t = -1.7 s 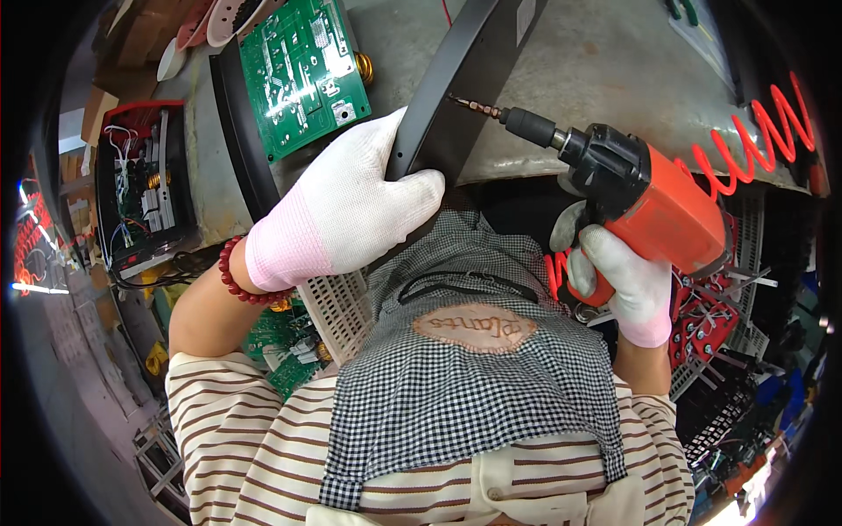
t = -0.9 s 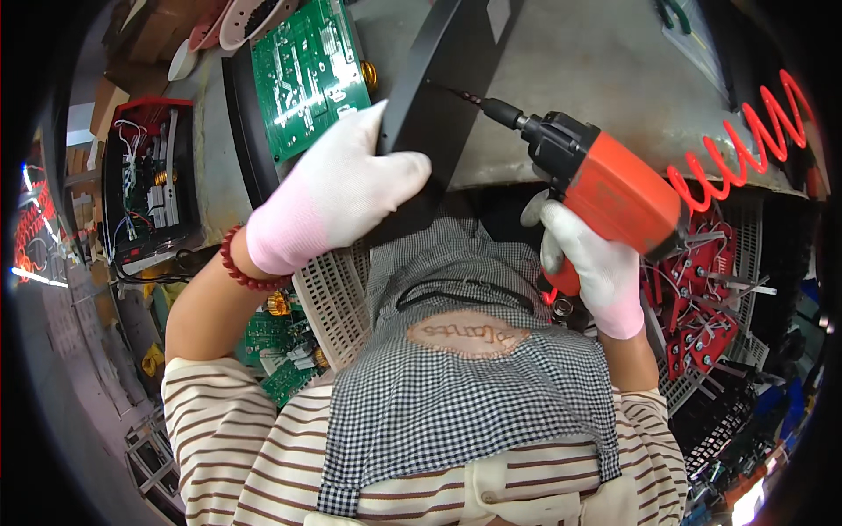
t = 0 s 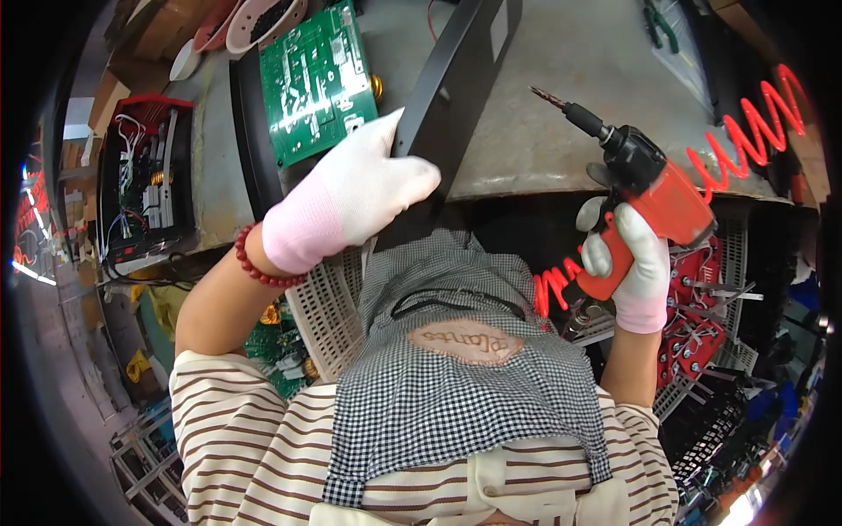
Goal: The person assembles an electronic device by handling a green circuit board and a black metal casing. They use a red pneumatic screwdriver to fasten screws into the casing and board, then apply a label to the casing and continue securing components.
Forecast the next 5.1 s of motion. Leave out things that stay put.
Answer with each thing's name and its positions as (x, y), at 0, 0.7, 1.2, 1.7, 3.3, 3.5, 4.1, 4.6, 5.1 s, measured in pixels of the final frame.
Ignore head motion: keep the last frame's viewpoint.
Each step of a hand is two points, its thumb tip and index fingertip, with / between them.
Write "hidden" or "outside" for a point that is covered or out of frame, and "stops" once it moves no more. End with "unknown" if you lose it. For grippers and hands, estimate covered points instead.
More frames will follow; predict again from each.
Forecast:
red pneumatic screwdriver: (651, 191) (632, 55) (584, 69) (584, 69) (584, 69) (584, 69) (625, 43) (644, 65) (648, 56)
black metal casing with fan: (454, 99) (478, 69) (472, 56) (482, 92) (481, 83) (493, 57) (485, 85) stops
green circuit board with black rail: (316, 82) (316, 82) (316, 82) (316, 82) (315, 85) (318, 77) (396, 97) (379, 84) (379, 84)
left hand: (430, 173)/(442, 150) (432, 158)/(440, 133) (454, 149)/(456, 159) (368, 210)/(379, 224) (294, 135)/(328, 122) (301, 112)/(310, 99) (328, 155)/(358, 162) (306, 18)/(296, 16) (270, 16)/(272, 8)
right hand: (627, 207)/(601, 174) (638, 80)/(657, 82) outside outside/(519, 3) (492, 4)/outside outside (622, 77)/(631, 61) (616, 113)/(657, 94) (599, 101)/(642, 82)

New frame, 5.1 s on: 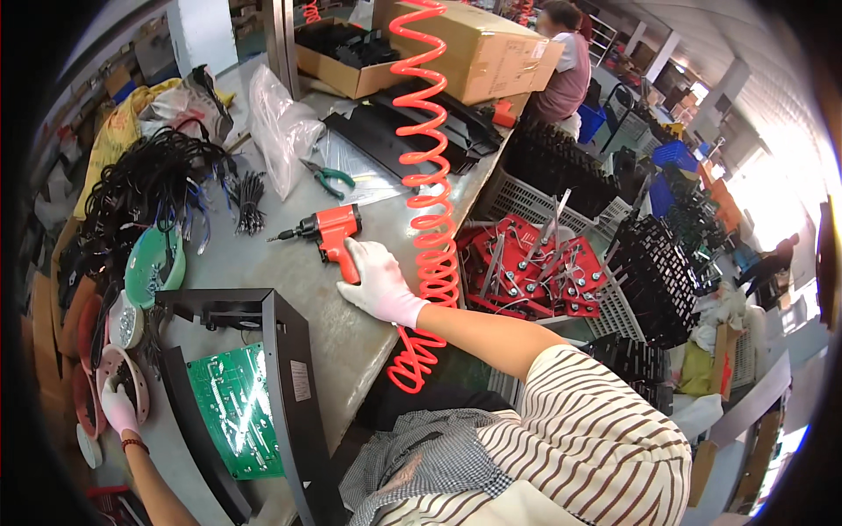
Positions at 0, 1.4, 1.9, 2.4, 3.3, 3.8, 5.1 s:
red pneumatic screwdriver: (335, 229) (398, 239) (348, 405) (346, 435) (364, 351) (307, 249) (335, 178)
green circuit board with black rail: (237, 410) (237, 410) (237, 410) (237, 410) (237, 410) (245, 409) (253, 407)
small black screw: hidden hidden (251, 490) (249, 460) (249, 410) hidden (269, 290)
left hand: (118, 386)/(113, 376) (214, 488)/(226, 488) (244, 490)/(247, 486) (237, 511)/(255, 506) (227, 495)/(263, 484) (238, 449)/(250, 439) (216, 477)/(223, 453)
right hand: (343, 284)/(351, 240) (406, 278)/(395, 271) (366, 466)/(360, 460) (362, 491)/(335, 467) (358, 416)/(340, 378) (314, 264)/(301, 265) (325, 242)/(332, 225)

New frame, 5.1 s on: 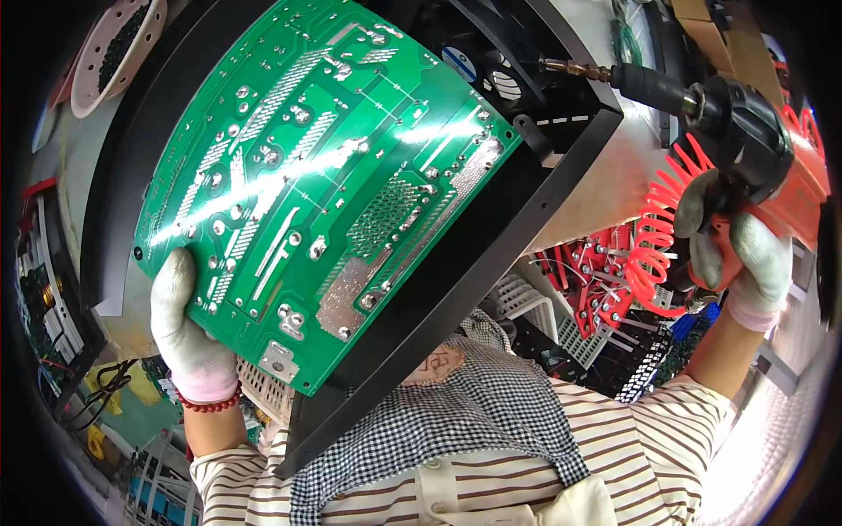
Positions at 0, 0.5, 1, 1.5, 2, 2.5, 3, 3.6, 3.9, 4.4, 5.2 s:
red pneumatic screwdriver: (760, 158) (763, 158) (769, 152) (751, 115) (738, 76) (731, 75) (797, 174) (654, 346) (627, 381) (627, 377) (688, 344)
black metal casing with fan: (493, 243) (493, 243) (493, 243) (493, 243) (493, 243) (493, 243) (467, 310) (425, 364) stops
green circuit board with black rail: (322, 184) (335, 179) (332, 173) (323, 174) (325, 173) (330, 168) (341, 231) (356, 229) (356, 229) (356, 229) (363, 232)
small black screw: (533, 63) (537, 79) (528, 121) (523, 119) (524, 119) (532, 119) hidden hidden hidden hidden hidden
small black screw: hidden hidden hidden hidden hidden hidden hidden hidden hidden (309, 388) (435, 261)
left hand: (161, 258)/(198, 210) (175, 245)/(209, 202) (180, 239)/(214, 197) (190, 231)/(216, 208) (198, 219)/(234, 197) (204, 211)/(234, 185) (259, 252)/(286, 259) (269, 331)/(298, 299) (245, 396)/(282, 349) (286, 411)/(315, 351) (266, 265)/(321, 212)
right hand: (745, 219)/(701, 152) (740, 223)/(710, 150) (758, 203)/(732, 138) (778, 169)/(751, 108) (770, 158)/(748, 111) (776, 162)/(752, 120) (743, 272)/(688, 172) (624, 396)/(575, 337) (579, 444)/(543, 349) (581, 442)/(550, 339) (615, 386)/(601, 342)

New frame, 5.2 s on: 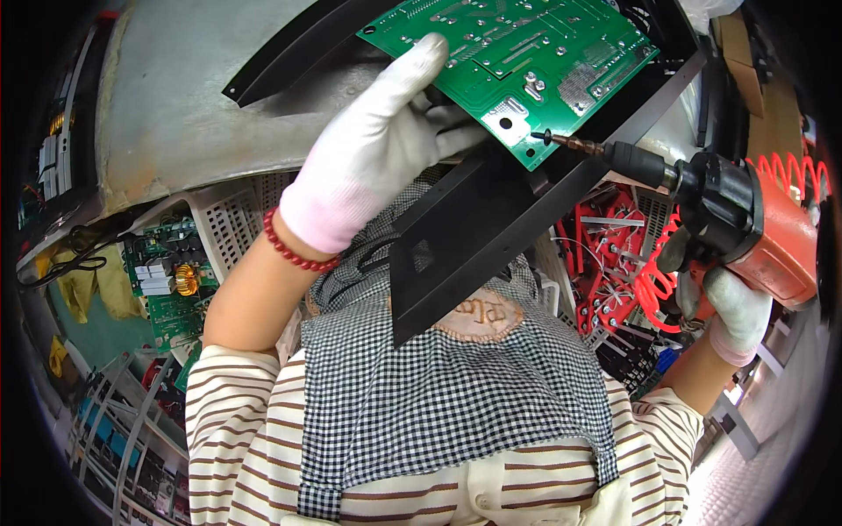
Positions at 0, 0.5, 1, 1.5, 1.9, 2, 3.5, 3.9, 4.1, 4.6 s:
red pneumatic screwdriver: (750, 226) (758, 218) (769, 207) (770, 206) (779, 205) (778, 199) (775, 188) (775, 183) (771, 191) (773, 204)
green circuit board with black rail: (520, 59) (531, 52) (532, 46) (537, 39) (534, 41) (531, 41) (520, 17) stops
small black screw: (541, 135) (540, 142) (535, 153) (546, 162) (546, 152) (543, 148) hidden hidden hidden hidden
small black screw: hidden hidden hidden hidden hidden hidden hidden (481, 82) (471, 70) (450, 54)
left hand: (423, 42)/(471, 43) (420, 33)/(441, 16) (429, 30)/(443, 11) (458, 25)/(464, 10) (455, 30)/(455, 13) (461, 22)/(461, 10) (462, 81)/(489, 67) (430, 59)/(478, 44) (415, 51)/(473, 34) (378, 56)/(443, 23)
right hand: (693, 278)/(681, 231) (708, 275)/(699, 239) (737, 259)/(724, 214) (750, 260)/(736, 205) (754, 263)/(741, 209) (755, 260)/(742, 202) (718, 273)/(696, 196) (732, 252)/(699, 188) (711, 261)/(684, 189) (683, 259)/(684, 201)

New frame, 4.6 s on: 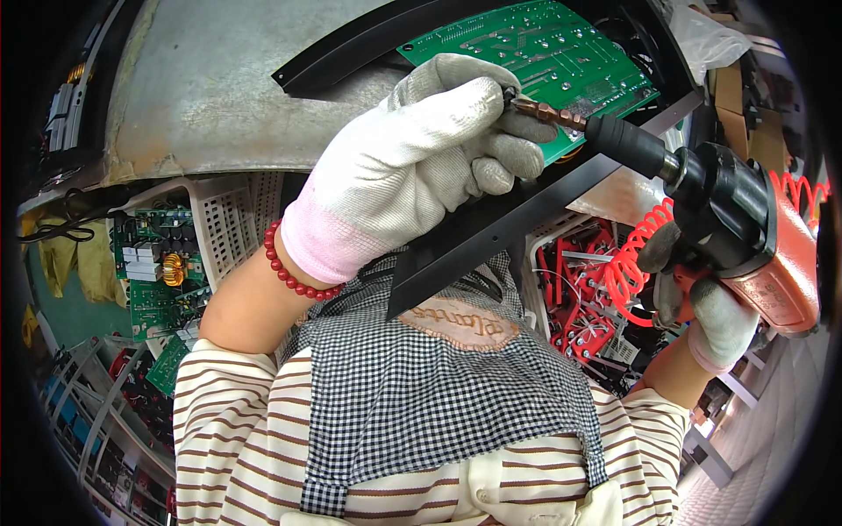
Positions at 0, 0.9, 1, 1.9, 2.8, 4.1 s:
red pneumatic screwdriver: (743, 234) (699, 121) (703, 133) (747, 216) (739, 192) (727, 214)
black metal casing with fan: (559, 191) (559, 191) (544, 208) (539, 218) stops
green circuit board with black rail: (546, 60) (526, 80) (530, 79) (557, 94) (560, 83) (571, 80)
small black screw: (509, 96) hidden hidden (546, 177) stops
left hand: (453, 84)/(506, 69) (477, 61)/(496, 54) (482, 66)/(494, 50) (520, 63)/(508, 23) (531, 58)/(521, 22) (533, 61)/(522, 43)
right hand: (663, 282)/(666, 232) (678, 146)/(647, 112) (679, 154)/(649, 113) (715, 288)/(711, 230) (712, 285)/(706, 212) (704, 305)/(708, 222)

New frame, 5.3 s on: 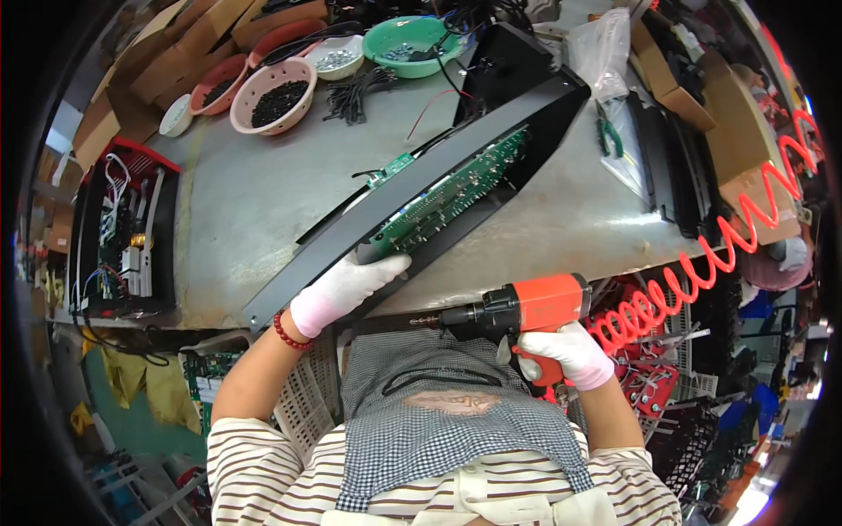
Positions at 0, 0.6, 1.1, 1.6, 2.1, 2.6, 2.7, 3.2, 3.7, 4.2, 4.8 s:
red pneumatic screwdriver: (537, 308) (516, 303) (527, 285) (603, 287) (670, 284) (661, 259) (664, 219) (647, 123) (651, 134) (720, 122) hidden
black metal casing with fan: (493, 178) (470, 171) (470, 171) (470, 171) (470, 171) (470, 171) (470, 171) (471, 203) (474, 202) (474, 209) (467, 210)
green circuit board with black rail: (447, 195) (458, 201) (458, 201) (458, 201) (458, 201) (458, 201) (458, 201) (426, 209) stops
small black screw: hidden hidden hidden hidden (443, 217) (453, 156) (496, 96) (527, 56) (550, 29) (570, 88) hidden
left hand: (403, 265)/(391, 218) (302, 94)/(302, 84) (294, 95)/(293, 91) (273, 43)/(292, 33) (444, 211)/(441, 191) (476, 181)/(479, 125) (466, 67)/(458, 39) (554, 130)/(567, 53) (553, 123)/(565, 80) (549, 119)/(564, 80) (548, 123)/(558, 74)
right hand: (526, 341)/(515, 334) (508, 332)/(494, 324) (514, 317)/(498, 302) (595, 314)/(567, 287) (653, 342)/(593, 252) (644, 298)/(599, 237) (660, 246)/(612, 208) (640, 119)/(619, 112) (644, 137)/(620, 132) (709, 136)/(696, 136) unknown

